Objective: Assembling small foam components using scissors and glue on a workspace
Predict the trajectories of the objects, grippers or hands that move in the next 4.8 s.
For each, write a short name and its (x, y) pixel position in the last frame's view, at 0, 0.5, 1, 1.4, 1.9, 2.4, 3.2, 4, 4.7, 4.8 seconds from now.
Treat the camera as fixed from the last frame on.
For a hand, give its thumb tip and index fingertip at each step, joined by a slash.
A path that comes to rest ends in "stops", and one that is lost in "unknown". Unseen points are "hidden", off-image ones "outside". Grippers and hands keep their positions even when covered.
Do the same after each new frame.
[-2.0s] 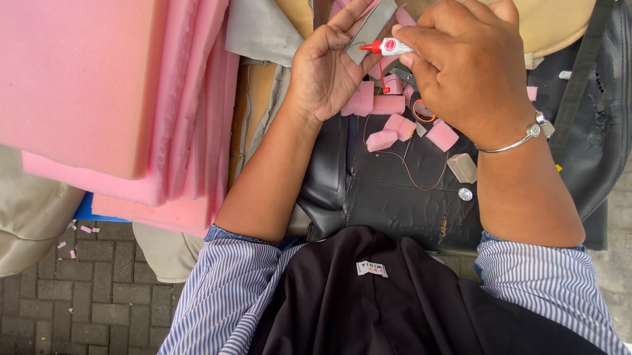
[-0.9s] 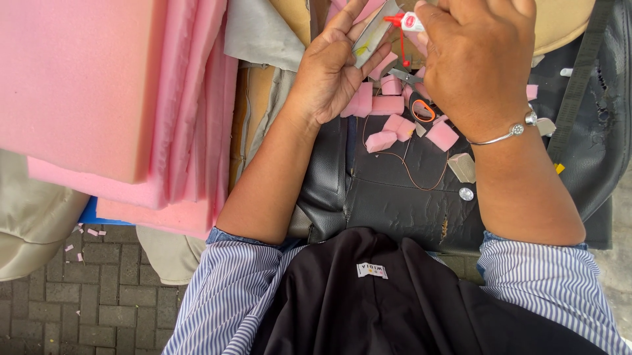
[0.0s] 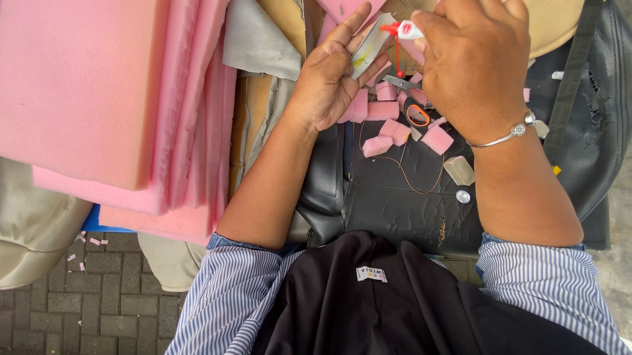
white glue tube with red nozzle: (410, 31) (411, 30) (413, 31) (435, 8) (419, 17) (419, 9) (409, 21) (391, 32) (403, 30) (404, 30)
left hand: (357, 51)/(366, 10) (358, 66)/(369, 11) (357, 72)/(374, 13) (352, 71)/(369, 12) (344, 66)/(364, 10) (346, 68)/(365, 9) (329, 38)/(364, 5) (359, 40)/(356, 19) (358, 38)/(358, 36) (359, 38)/(360, 32)
right hand: (428, 28)/(415, 16) (436, 33)/(417, 22) (427, 32)/(419, 23) (473, 22)/(441, 0) (448, 20)/(422, 9) (423, 17)/outside (424, 29)/(412, 14) (408, 27)/(390, 28) (407, 16)/(388, 29) (406, 15)/(388, 30)

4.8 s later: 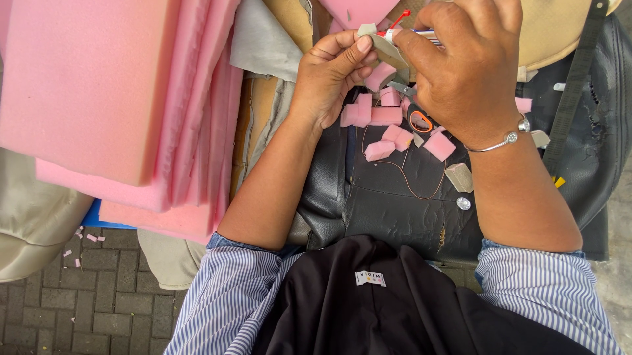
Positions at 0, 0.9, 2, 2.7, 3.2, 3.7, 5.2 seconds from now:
white glue tube with red nozzle: (411, 36) (411, 38) (412, 43) (406, 31) (405, 33) (393, 56) (377, 70)
grey fabric strip: (385, 49) (375, 42) (371, 49) (371, 49) (371, 51) (367, 47) (349, 42)
left hand: (366, 43)/(367, 38) (355, 37)/(358, 26) (355, 36)/(364, 26) (357, 38)/(363, 27) (357, 39)/(365, 29) (352, 34)/(360, 25) (331, 21)/(336, 29)
right hand: (413, 22)/(396, 36) (409, 42)/(408, 22) (415, 49)/(407, 21) (421, 29)/(423, 20) (421, 29)/(422, 23) (414, 55)/(409, 50) (411, 65)/(391, 66)

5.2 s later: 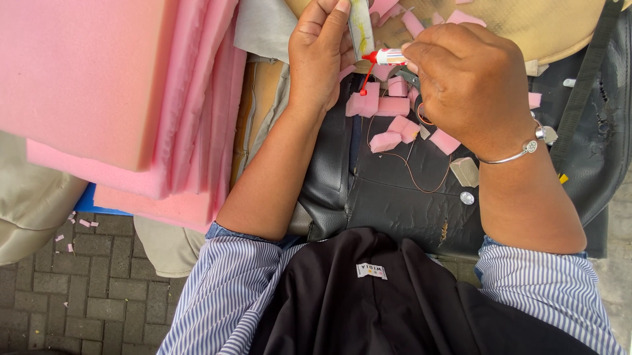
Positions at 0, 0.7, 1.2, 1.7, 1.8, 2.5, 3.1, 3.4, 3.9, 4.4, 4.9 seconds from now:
white glue tube with red nozzle: (391, 56) (394, 46) (389, 46) (412, 24) (415, 19) (420, 20) (436, 14) hidden (498, 6) (511, 37) (511, 37)
grey fabric strip: (361, 26) (362, 27) (366, 27) (365, 27) (366, 27) (365, 28) (369, 30) (369, 29) (380, 40) (383, 43) (397, 59)
left hand: (344, 1)/(349, 11) (343, 2)/(344, 18) (349, 7)/(354, 18) (350, 6)/(359, 11) (351, 7)/(359, 16) (350, 7)/(356, 12) (354, 11)/(359, 14) (354, 12)/(358, 14) (367, 21)/(371, 26) (370, 26)/(375, 30) (388, 37)/(390, 38)
right hand: (427, 52)/(406, 52) (433, 45)/(412, 41) (417, 40)/(404, 38) (434, 22)/(432, 20) (440, 18)/(435, 17) (445, 17)/(435, 28) (439, 18)/(440, 7) (463, 5)/(478, 0) (495, 8)/outside (523, 21)/(514, 13) (434, 33)/(433, 22)

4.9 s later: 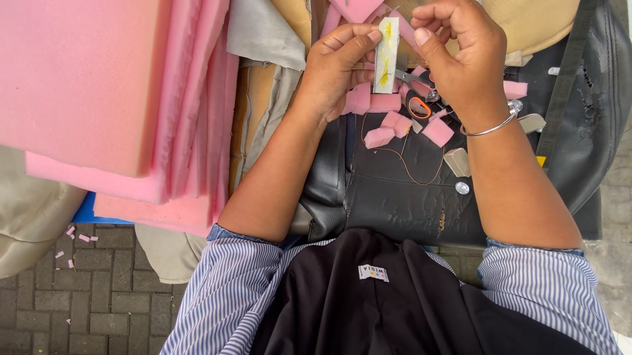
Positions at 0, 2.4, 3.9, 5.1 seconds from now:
grey fabric strip: (386, 55) (401, 30) (418, 44) (396, 31)
small pink foam block: hidden (379, 39) (394, 45) (397, 36)
left hand: (376, 35)/(378, 36) (370, 61)/(371, 10) (383, 57)/(392, 26) (383, 45)/(373, 25)
right hand: (420, 29)/(418, 17) (441, 31)/(441, 28) (454, 38)/(450, 35) (428, 41)/(419, 37)

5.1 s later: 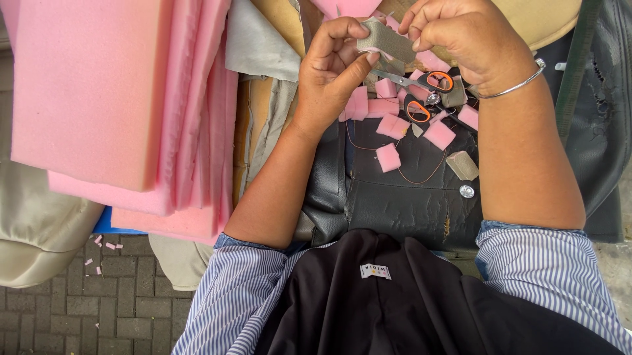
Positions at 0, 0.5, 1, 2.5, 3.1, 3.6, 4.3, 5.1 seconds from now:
grey fabric strip: (387, 40) (371, 19) (356, 9) (353, 21) (359, 24) (353, 26) (346, 20) (352, 19)
small pink foam block: (375, 51) (355, 28) (348, 18) (352, 23) (357, 27) (350, 30) (344, 24) (350, 22)
scissors with orange and black handles: (420, 89) (420, 89) (420, 89) (420, 89) (420, 89) (420, 89) (420, 71) (405, 49)
left hand: (373, 56)/(360, 37) (353, 36)/(337, 21) (336, 24)/(332, 18) (332, 21)/(334, 37) (342, 25)/(340, 16) (332, 22)/(344, 14) (328, 21)/(337, 5) (331, 18)/(344, 5)
right hand: (422, 47)/(413, 44) (401, 42)/(394, 16) (394, 30)/(388, 2) (360, 38)/outside (379, 18)/outside (502, 4)/outside (433, 93)/(426, 64) (406, 68)/(419, 32)

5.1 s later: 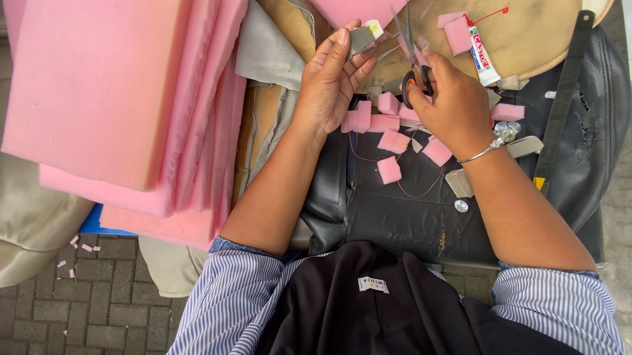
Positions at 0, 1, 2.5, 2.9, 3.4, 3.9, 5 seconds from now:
white glue tube with red nozzle: (481, 54) (481, 54) (481, 54) (481, 54) (481, 54) (481, 54) (475, 35)
grey fabric strip: (363, 36) (372, 49) (371, 47) (375, 50) (376, 43) (374, 45) (372, 52)
small pink foam block: (361, 39) (370, 52) (371, 49) (375, 52) (376, 44) (374, 46) (372, 52)
scissors with orange and black handles: (416, 69) (402, 87) stops
left hand: (344, 34)/(357, 24) (371, 55)/(371, 34) (377, 59)/(369, 23) (362, 46)/(367, 32) (369, 55)/(358, 23) (376, 57)/(363, 19) (370, 66)/(375, 36)
right hand: (410, 87)/(424, 54) (402, 44)/(394, 45) (379, 59)/(382, 35) (394, 56)/(380, 45) (389, 55)/(408, 22) (387, 54)/(384, 41) (466, 53)/(493, 12)

